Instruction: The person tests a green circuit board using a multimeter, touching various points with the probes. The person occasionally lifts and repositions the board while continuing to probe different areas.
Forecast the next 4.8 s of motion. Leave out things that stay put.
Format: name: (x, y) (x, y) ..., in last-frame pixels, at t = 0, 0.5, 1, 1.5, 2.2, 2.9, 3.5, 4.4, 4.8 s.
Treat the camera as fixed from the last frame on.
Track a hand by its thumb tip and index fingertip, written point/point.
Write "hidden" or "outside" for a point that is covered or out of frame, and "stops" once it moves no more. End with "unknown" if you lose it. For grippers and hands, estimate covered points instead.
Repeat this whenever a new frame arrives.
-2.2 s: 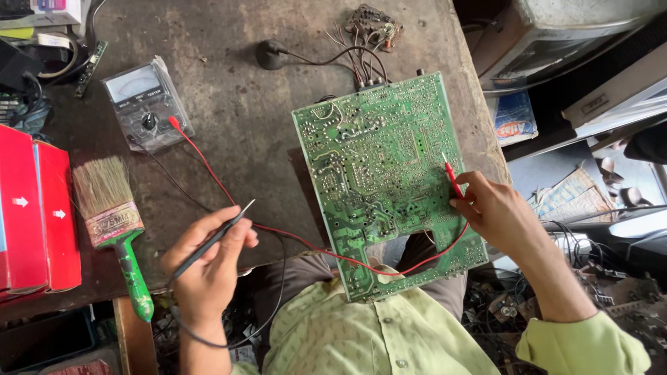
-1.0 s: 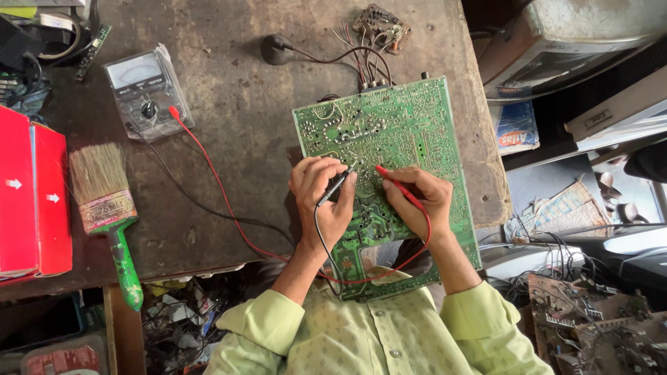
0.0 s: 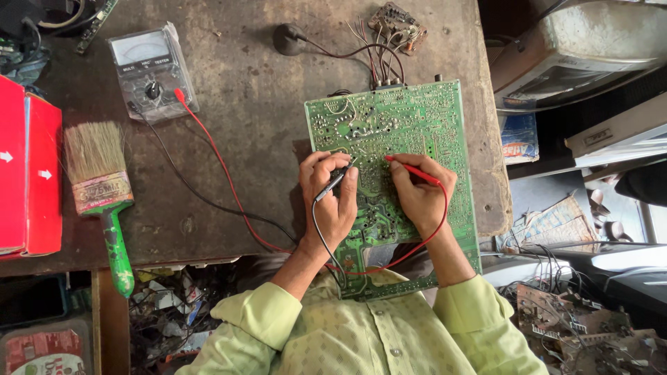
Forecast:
black multimeter probe: (332, 182) (339, 178) (348, 171) (353, 171) (353, 166) (350, 130) (363, 121) (372, 123) (352, 127)
red multimeter probe: (415, 171) (414, 175) (418, 176) (420, 169) (414, 164) (425, 165) stops
left hand: (355, 171)/(344, 165) (361, 169)/(351, 160) (366, 166)/(358, 156) (371, 166)/(365, 153) (370, 162)/(365, 150) (376, 131)/(367, 126) (387, 129)/(376, 124) (389, 130)/(380, 125) (376, 128)/(371, 125)
right hand: (392, 164)/(393, 159) (396, 162)/(396, 156) (400, 167)/(399, 164) (404, 157)/(406, 154) (399, 154)/(399, 149) (413, 155)/(411, 153) stops

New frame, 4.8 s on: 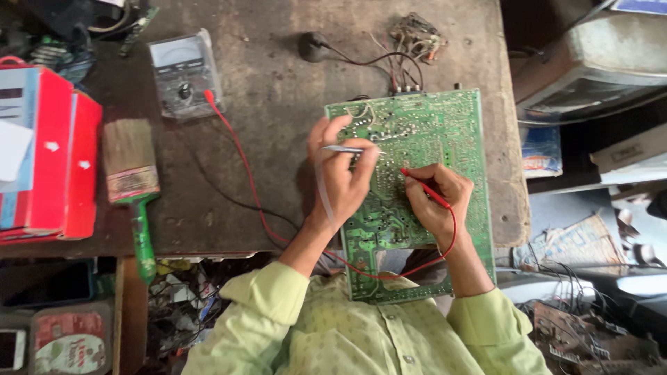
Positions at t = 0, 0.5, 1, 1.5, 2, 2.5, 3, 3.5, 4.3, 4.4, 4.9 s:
black multimeter probe: (347, 150) (335, 163) (334, 166) (337, 164) (326, 171) (328, 176) stops
red multimeter probe: (426, 189) (418, 187) (414, 190) (417, 186) (403, 187) (411, 190) (413, 183) (397, 183) (392, 177) (392, 177) (396, 188)
left hand: (372, 152)/(368, 148) (355, 158)/(352, 154) (356, 161)/(352, 157) (360, 159)/(354, 154) (347, 162)/(344, 156) (349, 168)/(344, 161) stops
right hand: (413, 178)/(413, 173) (404, 172)/(407, 170) (399, 184)/(401, 181) (404, 178)/(406, 173) (394, 184)/(397, 174) (402, 184)/(403, 178) (398, 177)/(401, 170) (386, 176)/(388, 170) (382, 171)/(383, 164) (381, 172)/(382, 164) (387, 178)/(388, 176)

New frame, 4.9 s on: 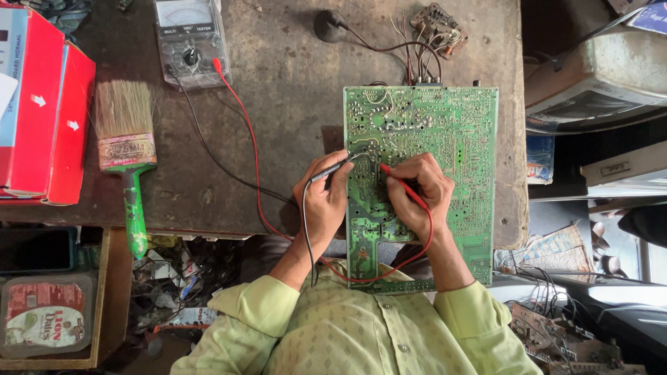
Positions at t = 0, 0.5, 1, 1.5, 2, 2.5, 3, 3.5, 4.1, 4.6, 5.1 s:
black multimeter probe: (331, 169) (332, 168) (334, 165) (332, 138) (338, 115) (336, 110) (337, 104) (337, 101) (359, 105) (354, 108) (365, 115)
red multimeter probe: (404, 187) (402, 176) (402, 174) (408, 166) (408, 164) (400, 159) (396, 156) (394, 153) (428, 162) (435, 170) (433, 176)
left hand: (350, 165)/(345, 154) (351, 163)/(345, 151) (352, 162)/(346, 151) (354, 137)/(351, 133) (361, 118)/(358, 122) (359, 113)/(357, 117) (361, 109)/(358, 113) (360, 107)/(357, 110) (383, 112)/(377, 108) (379, 113)/(373, 112) (391, 123)/(385, 118)
right hand: (394, 175)/(397, 173) (391, 167)/(393, 164) (391, 166)/(391, 163) (396, 157)/(397, 154) (395, 155)/(397, 151) (386, 154)/(389, 147) (385, 153)/(385, 146) (383, 148)/(383, 141) (416, 149)/(419, 147) (422, 155)/(424, 155) (420, 161)/(422, 159)

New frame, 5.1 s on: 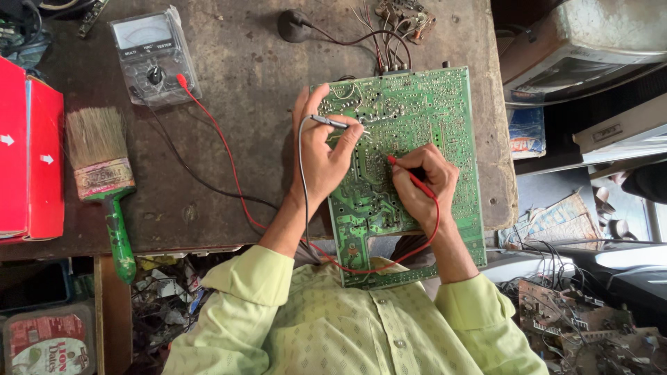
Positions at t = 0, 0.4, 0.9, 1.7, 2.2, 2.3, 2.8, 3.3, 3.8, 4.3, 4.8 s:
black multimeter probe: (332, 123) (311, 103) (323, 116) (337, 137) (338, 135) (338, 134) (333, 132) (333, 134) (331, 134) (328, 133) (325, 133)
red multimeter probe: (414, 179) (416, 181) (412, 182) (416, 172) (413, 171) (413, 170) (411, 169) (404, 166) (399, 158) (396, 153) (393, 155)
left hand: (362, 129)/(355, 124) (341, 111)/(336, 105) (353, 125)/(345, 121) (364, 141)/(356, 136) (363, 139)/(357, 137) (361, 138)/(356, 136) (359, 135)/(354, 133) (355, 136)/(352, 135) (353, 137)/(349, 134) stops
right hand: (398, 164)/(401, 163) (401, 168)/(403, 166) (397, 167)/(399, 165) (405, 163)/(409, 158) (402, 162)/(404, 158) (402, 161)/(405, 158) (399, 160)/(402, 157) (391, 159)/(393, 156) (387, 153)/(388, 146) stops

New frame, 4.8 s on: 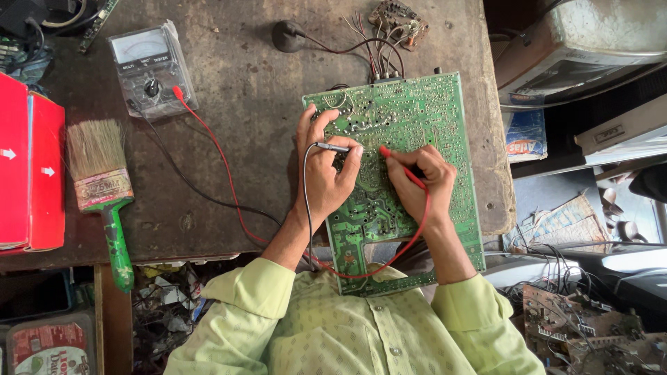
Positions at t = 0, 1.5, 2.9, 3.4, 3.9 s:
black multimeter probe: (336, 148) (331, 145) (346, 114) (340, 111) (338, 116)
red multimeter probe: (404, 169) (397, 179) (396, 179) (391, 177) (390, 173)
left hand: (359, 150)/(354, 147) (351, 146)/(346, 145) (370, 136)/(350, 131) (366, 129)/(350, 128) (375, 128)/(358, 118)
right hand: (393, 164)/(395, 158) (386, 174)/(388, 169) (380, 173)/(383, 163) (377, 171)/(378, 163) (373, 163)/(375, 153)

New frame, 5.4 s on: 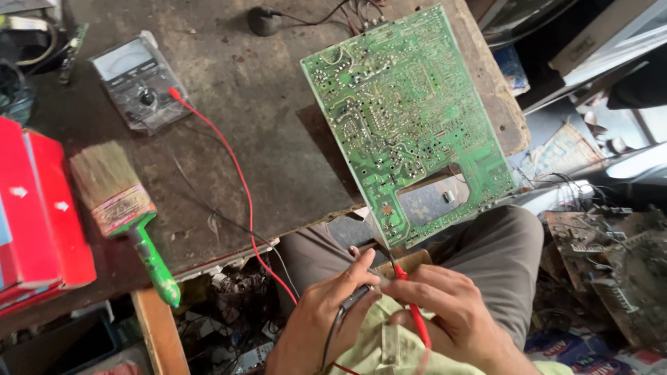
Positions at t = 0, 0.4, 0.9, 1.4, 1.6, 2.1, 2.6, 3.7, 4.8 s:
black multimeter probe: (355, 297) (310, 266) (334, 288) (401, 250) (390, 259) (354, 291) outside (439, 360) (336, 263)
red multimeter probe: (413, 307) (369, 262) (372, 298) (429, 270) (440, 276) (393, 308) outside (462, 371) (481, 256)
green circuit board: (405, 125) (405, 125) (405, 125) (405, 125) (405, 125) (414, 144) (411, 160) stops
wooden tool drawer: hidden hidden hidden hidden hidden hidden (388, 228) (436, 283) (436, 283)
left hand: (377, 296)/(372, 250) (327, 266)/(319, 228) (345, 279)/(351, 259) (414, 246)/(418, 231) (419, 247)/(427, 229) (382, 266)/(383, 252) outside/(217, 364) (414, 357)/(431, 323) (366, 255)/(366, 252)
right hand: (393, 318)/(388, 285) (345, 268)/(349, 248) (365, 295)/(354, 270) (446, 273)/(454, 243) (467, 263)/(484, 232) (485, 247)/(510, 209) (389, 234)/(384, 212) outside/(458, 309) (453, 265)/(452, 239)

